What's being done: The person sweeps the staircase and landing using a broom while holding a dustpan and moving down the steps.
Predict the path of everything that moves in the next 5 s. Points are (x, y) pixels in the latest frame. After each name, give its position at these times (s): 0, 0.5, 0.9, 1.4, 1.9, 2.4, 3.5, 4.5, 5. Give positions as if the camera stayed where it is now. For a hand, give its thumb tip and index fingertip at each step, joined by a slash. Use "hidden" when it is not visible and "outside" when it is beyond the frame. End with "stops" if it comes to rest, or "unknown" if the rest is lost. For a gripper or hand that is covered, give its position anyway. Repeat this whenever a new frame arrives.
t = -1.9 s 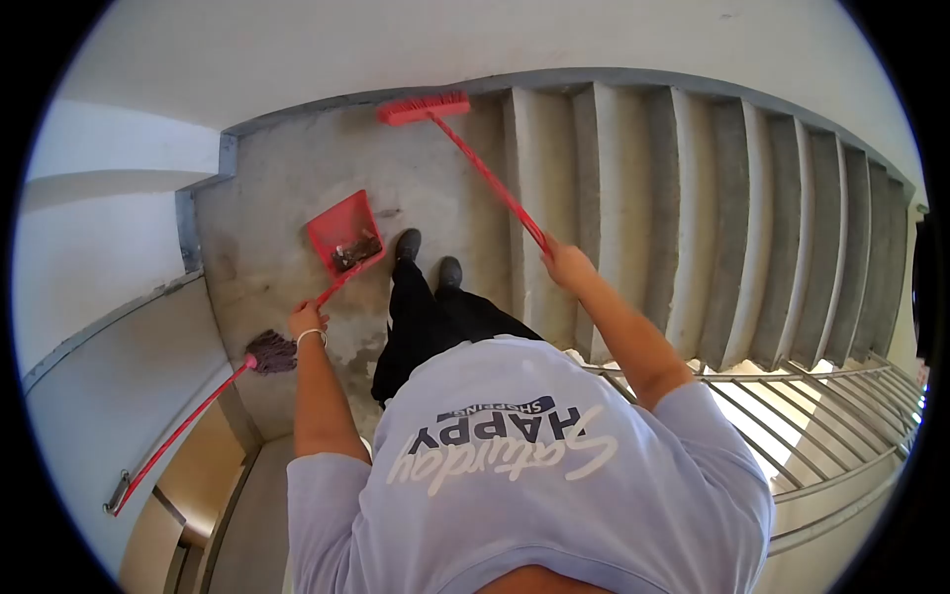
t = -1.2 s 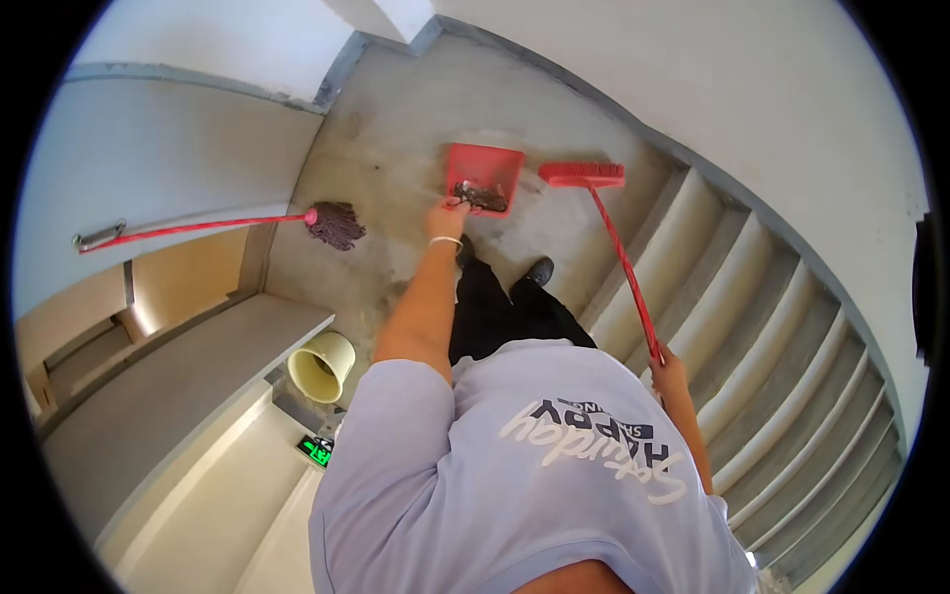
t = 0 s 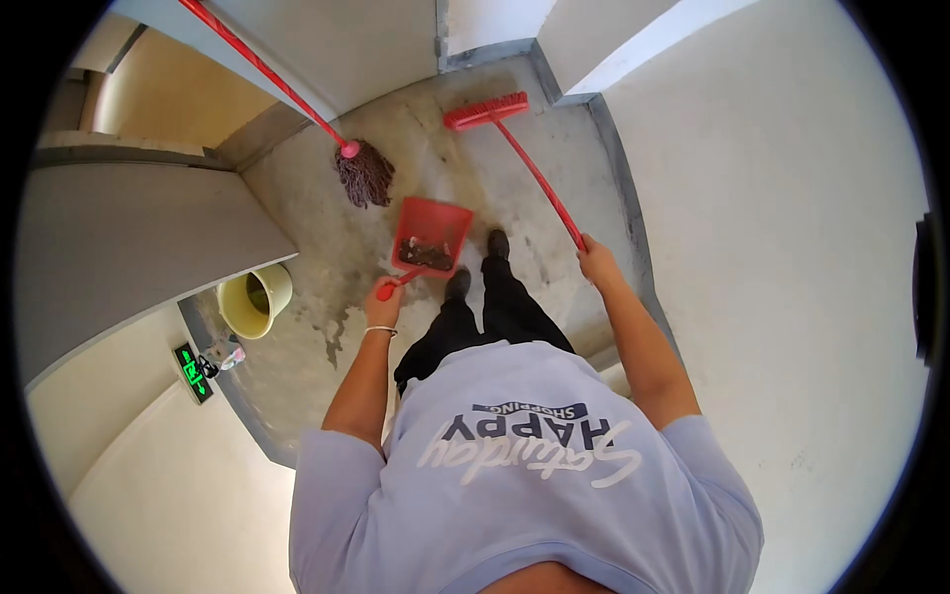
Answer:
red long-handled broom: (530, 163) (535, 105) (501, 114) (535, 134) (493, 72) (536, 106) (518, 158) (555, 90) (571, 112)
red long-handled dustpan: (429, 245) (426, 230) (425, 228) (414, 232) (412, 227) (410, 226) (420, 234) (434, 230) (436, 222)
left hand: (401, 288)/(399, 285) (400, 300)/(398, 296) (399, 307)/(395, 305) (397, 311)/(393, 308) (396, 310)/(392, 310) (395, 308)/(391, 308) (392, 311)/(386, 308) stops
right hand: (579, 253)/(582, 238) (584, 181)/(584, 164) (555, 165)/(552, 154) (618, 188)/(616, 177) (562, 66)/(569, 60) (631, 136)/(631, 130) (604, 220)/(594, 199) (609, 152)/(606, 142) (654, 164)/(646, 149)

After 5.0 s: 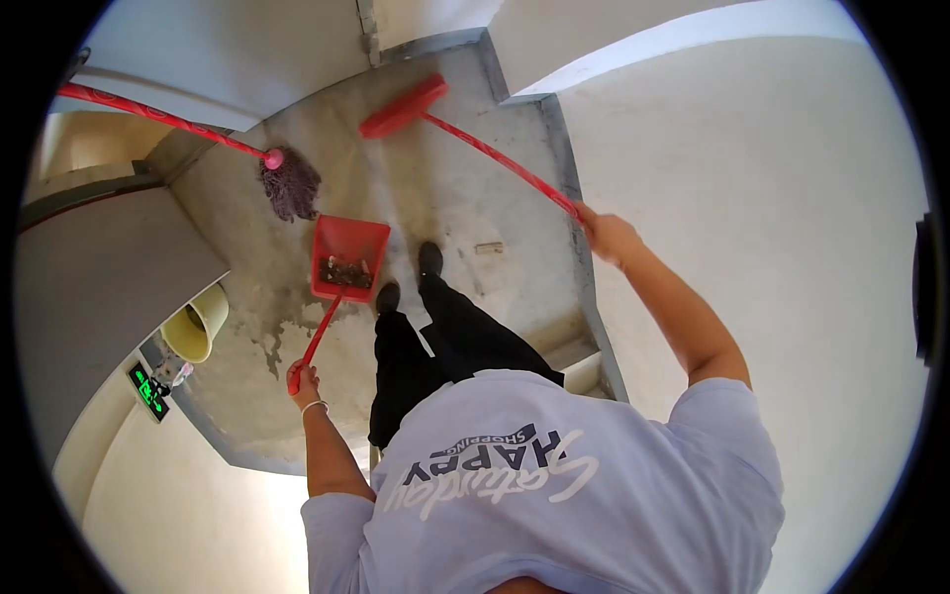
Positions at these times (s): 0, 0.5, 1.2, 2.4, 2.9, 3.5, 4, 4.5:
red long-handled broom: (494, 154) (505, 108) (518, 178) (558, 239) (563, 367) (550, 375) stops
red long-handled dustpan: (349, 264) (344, 260) (345, 266) (356, 286) (348, 294) stops
right hand: (588, 224)/(581, 202) (585, 168)/(580, 153) (591, 265)/(588, 248) (569, 322)/(573, 309) (572, 441)/(577, 426) (562, 435)/(560, 425) (577, 425)/(570, 420) (573, 429)/(569, 422)

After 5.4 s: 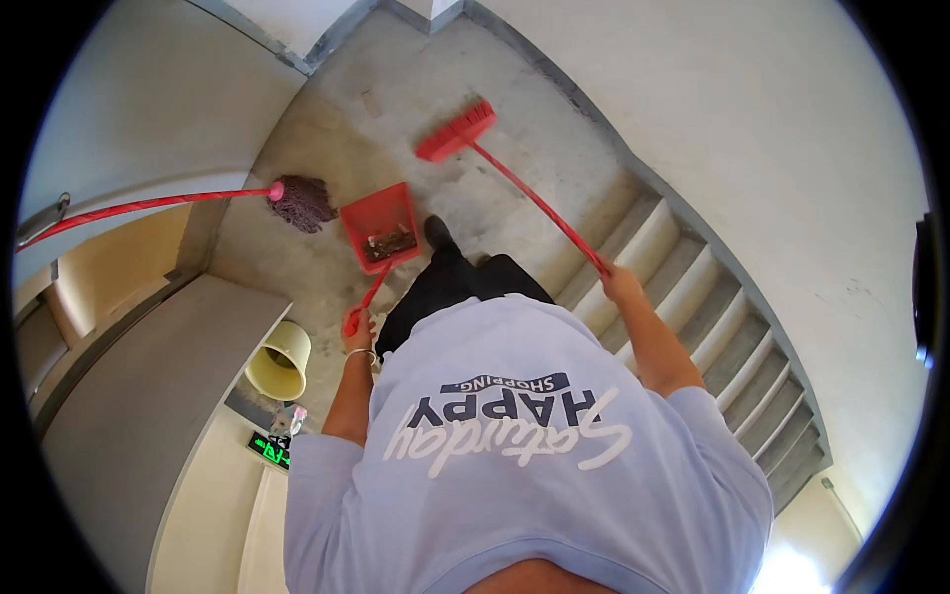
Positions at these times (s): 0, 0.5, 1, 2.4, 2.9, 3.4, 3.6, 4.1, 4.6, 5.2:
red long-handled broom: (527, 190) (563, 177) (554, 81) (562, 27) (558, 47) (565, 40) (571, 52) (579, 107) (529, 75) (564, 101)
red long-handled dustpan: (384, 236) (400, 229) (424, 183) (408, 56) (418, 49) (431, 40) (431, 46) (439, 76) (430, 82) (427, 58)
left hand: (365, 309)/(362, 306) (352, 287)/(348, 287) (371, 269)/(366, 269) (347, 105)/(344, 102) (343, 82)/(342, 78) (350, 65)/(351, 61) (346, 64)/(344, 61) (335, 85)/(332, 82) (311, 94)/(309, 91) (279, 89)/(277, 83)
right hand: (603, 271)/(600, 255) (628, 270)/(627, 256) (604, 136)/(598, 132) (641, 67)/(633, 64) (626, 104)/(621, 98) (635, 118)/(628, 104) (627, 115)/(621, 106) (620, 195)/(617, 176) (571, 129)/(565, 122) (615, 204)/(617, 195)

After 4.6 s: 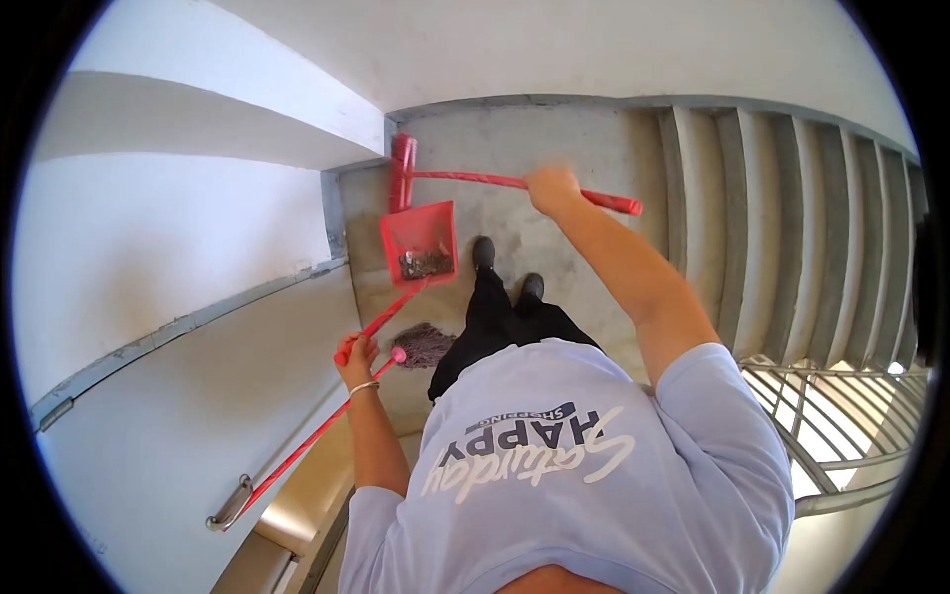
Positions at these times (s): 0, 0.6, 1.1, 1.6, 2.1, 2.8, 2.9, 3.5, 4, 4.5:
red long-handled broom: (475, 177) (517, 174) (520, 174) (664, 224) (662, 274) (576, 213) (584, 237) (621, 187) (650, 298) (652, 300)
red long-handled dustpan: (422, 252) (401, 247) (411, 285) (441, 278) (441, 245) (429, 221) (425, 218) (448, 210) (490, 205) (507, 234)
left hand: (361, 337)/(358, 334) (341, 356)/(336, 352) (356, 365)/(352, 361) (356, 343)/(353, 340) (355, 303)/(353, 299) (352, 263)/(349, 259) (352, 260)/(349, 256) (369, 238)/(365, 234) (405, 231)/(401, 226) (419, 238)/(419, 231)
right hand: (542, 187)/(534, 181) (623, 224)/(619, 210) (634, 284)/(625, 283) (706, 354)/(703, 345) (679, 380)/(685, 365) (610, 302)/(613, 283) (624, 330)/(628, 310) (640, 267)/(644, 259) (658, 389)/(664, 376) (626, 362)/(628, 359)

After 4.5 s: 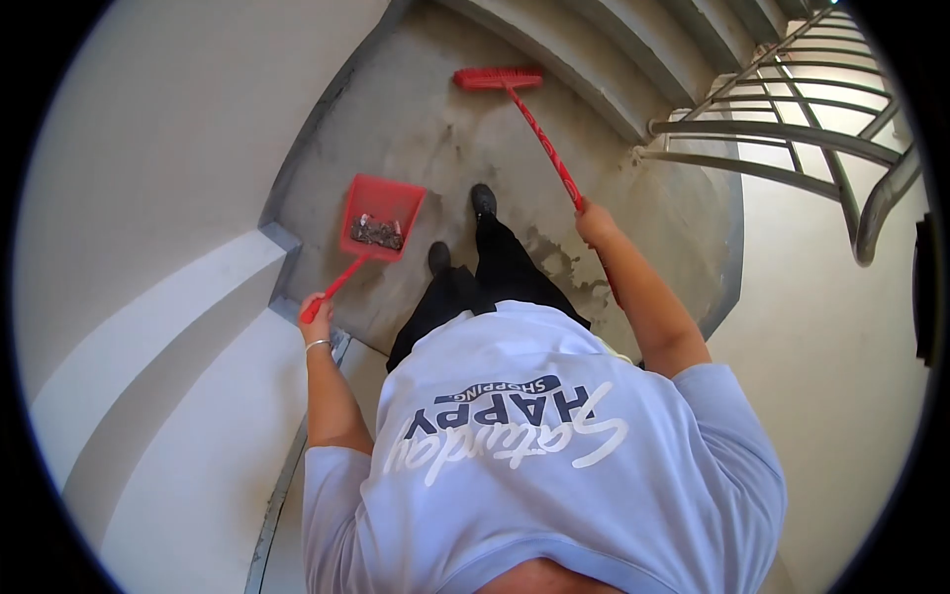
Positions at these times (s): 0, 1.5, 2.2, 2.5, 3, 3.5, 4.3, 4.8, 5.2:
red long-handled broom: (543, 140) (427, 292) (439, 301) (532, 263) (550, 270) (602, 253) (632, 408) (547, 442) (548, 442)
red long-handled dustpan: (380, 224) (370, 256) (382, 259) (399, 234) (399, 241) (436, 241) (474, 331) (445, 304) (444, 296)
left hand: (327, 300)/(322, 296) (331, 294)/(329, 289) (326, 306)/(323, 302) (319, 292)/(314, 288) (297, 352)/(292, 347) (323, 344)/(316, 337) (363, 360)/(357, 352) (314, 325)/(312, 316) (318, 290)/(317, 283)
right hand: (576, 213)/(579, 207) (501, 364)/(499, 347) (498, 376)/(495, 358) (530, 351)/(534, 338) (553, 347)/(561, 333) (610, 337)/(611, 319) (584, 478)/(600, 454) (508, 520)/(525, 499) (501, 499)/(508, 479)

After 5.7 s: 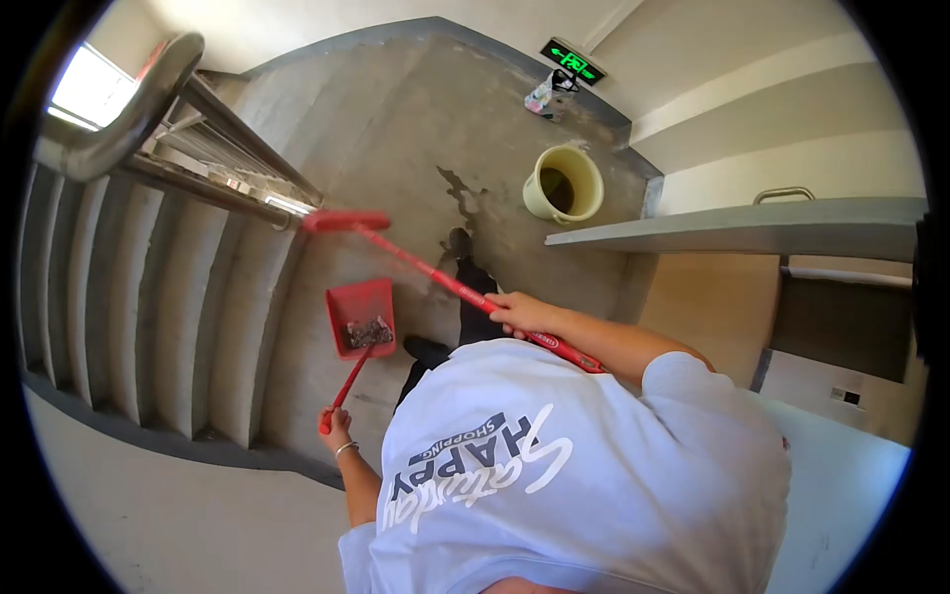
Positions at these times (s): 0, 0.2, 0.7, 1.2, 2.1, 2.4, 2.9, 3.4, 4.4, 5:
red long-handled broom: (423, 267) (474, 169) (512, 94) (476, 49) outside outside outside (408, 7) (349, 19) (343, 24)
red long-handled dustpan: (362, 324) (366, 252) (375, 79) (356, 20) (326, 40) (325, 38) (325, 47) (324, 68) (343, 36) (390, 75)
left hand: (337, 407)/(331, 408) (334, 365)/(328, 366) (317, 218)/(312, 217) (309, 81)/(306, 84) (300, 61)/(304, 69) (316, 54)/(320, 63) (318, 69)/(322, 78) (317, 95)/(320, 103) (407, 34)/(413, 42) (459, 61)/(463, 73)
right hand: (490, 316)/(479, 296) (526, 231)/(519, 215) (560, 144)/(550, 135) (540, 94)/(535, 86) outside outside outside (437, 5)/(435, 9) outside outside

